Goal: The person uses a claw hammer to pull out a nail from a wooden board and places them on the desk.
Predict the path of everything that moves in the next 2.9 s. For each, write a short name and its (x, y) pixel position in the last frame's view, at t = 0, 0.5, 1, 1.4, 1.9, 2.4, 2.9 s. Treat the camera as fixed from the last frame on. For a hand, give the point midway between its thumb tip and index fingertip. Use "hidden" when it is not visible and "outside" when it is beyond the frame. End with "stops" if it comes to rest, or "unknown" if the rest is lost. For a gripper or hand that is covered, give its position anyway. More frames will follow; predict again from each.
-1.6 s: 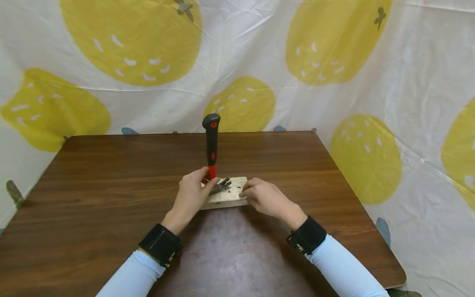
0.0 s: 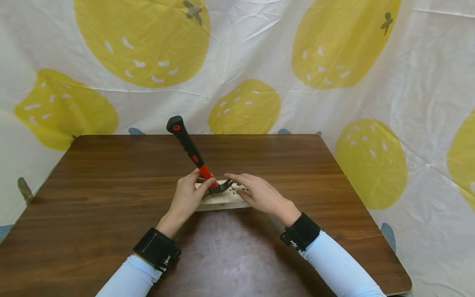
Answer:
thin metal nail: (232, 184) (232, 186) (231, 186) (233, 183) (246, 179) hidden hidden
right hand: (229, 182) (227, 183) (225, 182) (226, 179) (241, 175) unknown

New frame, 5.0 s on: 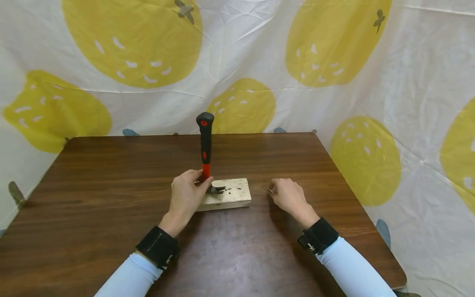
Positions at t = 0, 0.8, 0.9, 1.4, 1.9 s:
claw hammer with black and red handle: hidden (204, 155) (206, 156) (216, 160) (221, 161)

